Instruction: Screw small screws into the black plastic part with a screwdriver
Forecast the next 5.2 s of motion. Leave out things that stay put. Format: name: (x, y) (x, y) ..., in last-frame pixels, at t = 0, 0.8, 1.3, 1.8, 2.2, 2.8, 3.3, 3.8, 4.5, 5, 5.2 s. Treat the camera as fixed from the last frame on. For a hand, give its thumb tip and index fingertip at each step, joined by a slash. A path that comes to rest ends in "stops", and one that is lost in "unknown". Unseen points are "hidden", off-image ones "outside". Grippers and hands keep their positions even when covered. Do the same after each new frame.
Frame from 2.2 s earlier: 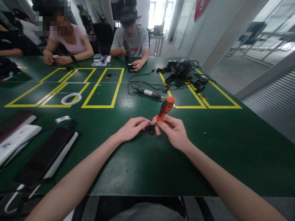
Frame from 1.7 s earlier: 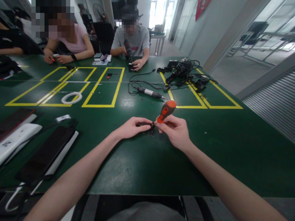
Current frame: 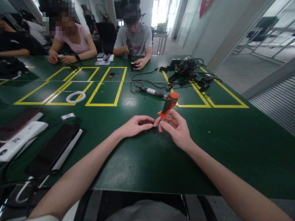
orange and black screwdriver: (167, 107) (165, 111) (168, 108) (169, 107) (168, 112) (168, 107) (168, 106) (170, 108) (166, 113) (166, 110) (168, 106)
right hand: (159, 121)/(158, 119) (156, 121)/(157, 122) (159, 119)/(160, 124) (161, 118)/(159, 124) (156, 122)/(159, 125) (160, 118)/(158, 124) (161, 118)/(157, 121) (160, 120)/(158, 121) (155, 123)/(159, 123) (158, 121)/(158, 123) (158, 122)/(160, 118)

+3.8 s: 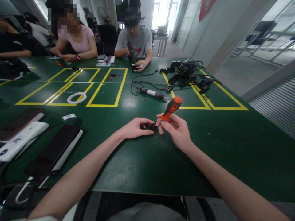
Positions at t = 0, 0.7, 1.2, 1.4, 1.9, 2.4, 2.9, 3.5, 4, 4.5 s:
orange and black screwdriver: (170, 109) (167, 115) (166, 111) (168, 108) (172, 110) (168, 112) (169, 112) (166, 111) (167, 109) (170, 106)

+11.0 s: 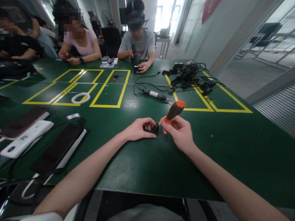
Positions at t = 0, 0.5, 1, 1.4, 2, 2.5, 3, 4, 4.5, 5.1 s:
orange and black screwdriver: (173, 112) (173, 111) (173, 111) (174, 112) (166, 111) (166, 110) (169, 106) (169, 107) (169, 107) (169, 110)
left hand: (157, 138)/(156, 129) (157, 138)/(155, 129) (157, 138)/(155, 129) (157, 137)/(155, 128) (154, 138)/(156, 128) (152, 137)/(156, 129) (155, 136)/(150, 125) stops
right hand: (160, 123)/(164, 125) (160, 122)/(163, 122) (161, 122)/(163, 125) (160, 123)/(164, 125) (159, 122)/(159, 123) stops

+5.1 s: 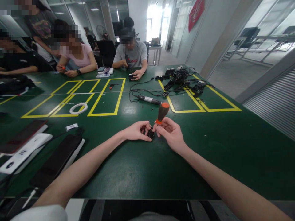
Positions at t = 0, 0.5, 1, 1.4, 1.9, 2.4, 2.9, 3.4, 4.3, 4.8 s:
orange and black screwdriver: (162, 114) (164, 112) (166, 113) (164, 113) (165, 113) (168, 113) (163, 113) (165, 116) (164, 114) (167, 114)

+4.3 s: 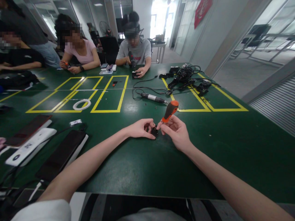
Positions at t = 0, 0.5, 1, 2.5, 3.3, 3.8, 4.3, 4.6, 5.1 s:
orange and black screwdriver: (169, 112) (171, 112) (165, 112) (163, 119) hidden hidden (159, 121) stops
round black plastic part: (154, 132) (154, 132) (155, 132) (154, 130) (147, 121) (149, 125) (151, 129) stops
gray metal motor rotor: hidden hidden hidden hidden (157, 122) (158, 125) (164, 119) (174, 111) (165, 124)
left hand: (157, 140)/(151, 130) (157, 140)/(151, 130) (157, 140)/(151, 130) (157, 139)/(152, 129) (158, 128)/(151, 123) (159, 134)/(152, 127) (152, 137)/(152, 129) (147, 121)/(150, 121) (149, 117)/(152, 120)
right hand: (160, 124)/(161, 123) (157, 124)/(162, 124) (158, 124)/(160, 125) (168, 117)/(167, 118) (158, 125)/(156, 121) (156, 128)/(153, 122) (165, 115)/(164, 114) (177, 107)/(174, 112) (156, 126)/(157, 122)

